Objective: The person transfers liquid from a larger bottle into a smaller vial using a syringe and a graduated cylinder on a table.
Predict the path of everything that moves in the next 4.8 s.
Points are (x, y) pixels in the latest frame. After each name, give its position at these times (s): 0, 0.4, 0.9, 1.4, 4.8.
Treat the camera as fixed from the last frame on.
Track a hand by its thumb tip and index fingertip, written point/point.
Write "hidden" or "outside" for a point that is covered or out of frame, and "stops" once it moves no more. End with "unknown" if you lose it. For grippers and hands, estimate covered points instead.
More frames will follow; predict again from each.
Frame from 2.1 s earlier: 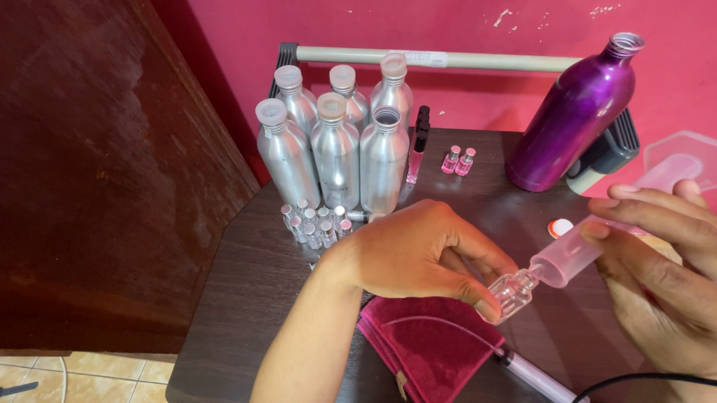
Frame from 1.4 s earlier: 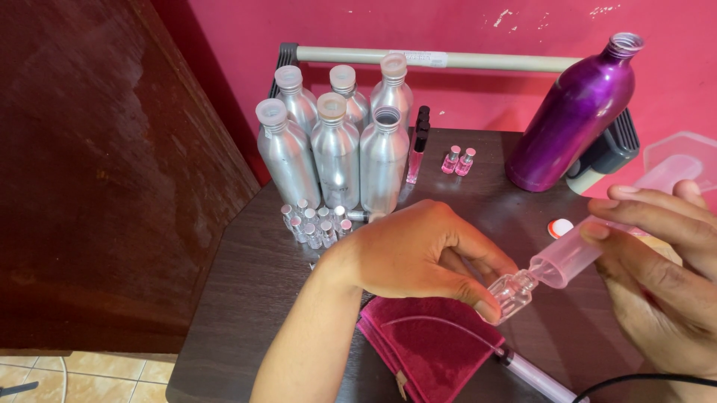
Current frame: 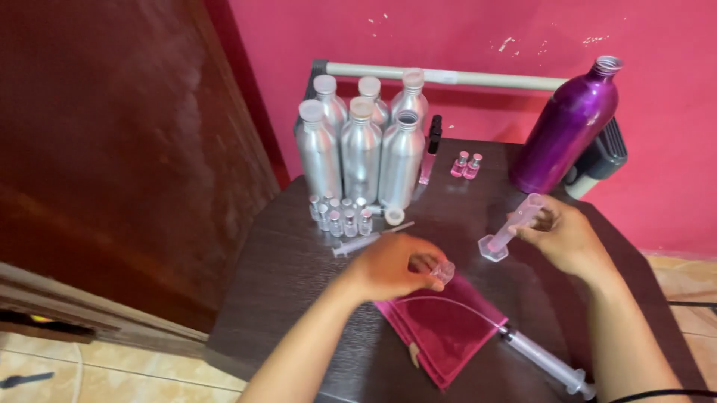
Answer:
small clear glass vial: (443, 272) (441, 275) (450, 280) (453, 284) (439, 297)
plastic graduated cylinder: (511, 227) (506, 166) (458, 118) (437, 65) (549, 236)
large syringe with tube: (546, 360) (546, 360) (546, 360) (546, 360) (669, 21)
left hand: (444, 287)/(448, 268) (441, 282)/(442, 274) (450, 293)/(444, 276) (452, 297)/(448, 279) (442, 308)/(439, 297)
right hand: (512, 229)/(517, 214) (504, 171)/(503, 150) (473, 124)/(468, 98) (429, 115)/(431, 90) outside

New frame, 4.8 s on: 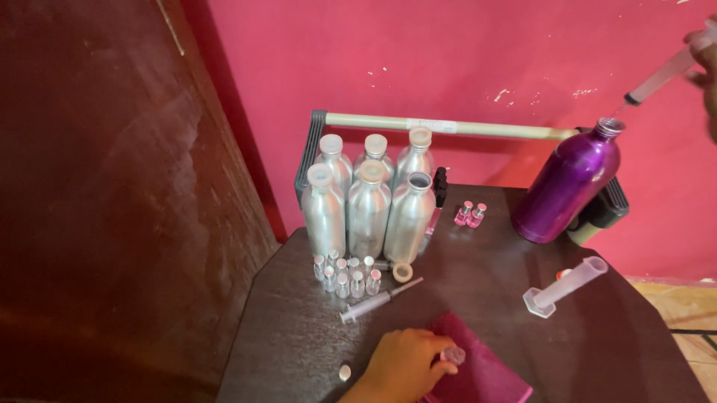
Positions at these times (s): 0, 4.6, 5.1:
small clear glass vial: (453, 356) (473, 363) (474, 364)
left hand: (456, 369)/(451, 355) (476, 372)/(474, 362) (475, 375)/(472, 364)

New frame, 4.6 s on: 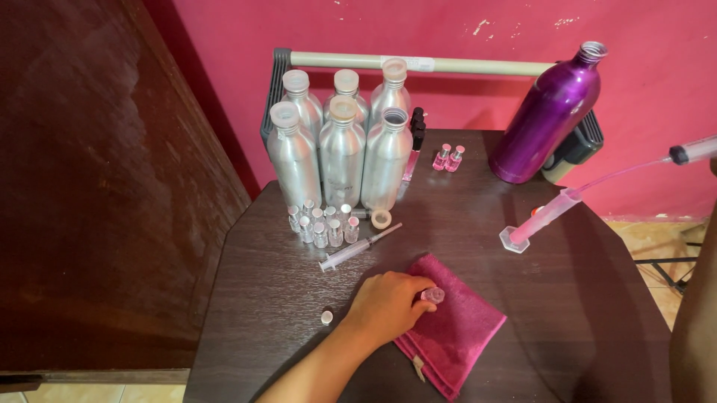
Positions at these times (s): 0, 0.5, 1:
small clear glass vial: (432, 296) (433, 296) (423, 278)
left hand: (434, 303)/(433, 295) (433, 305)/(432, 297) (425, 288)/(421, 274)

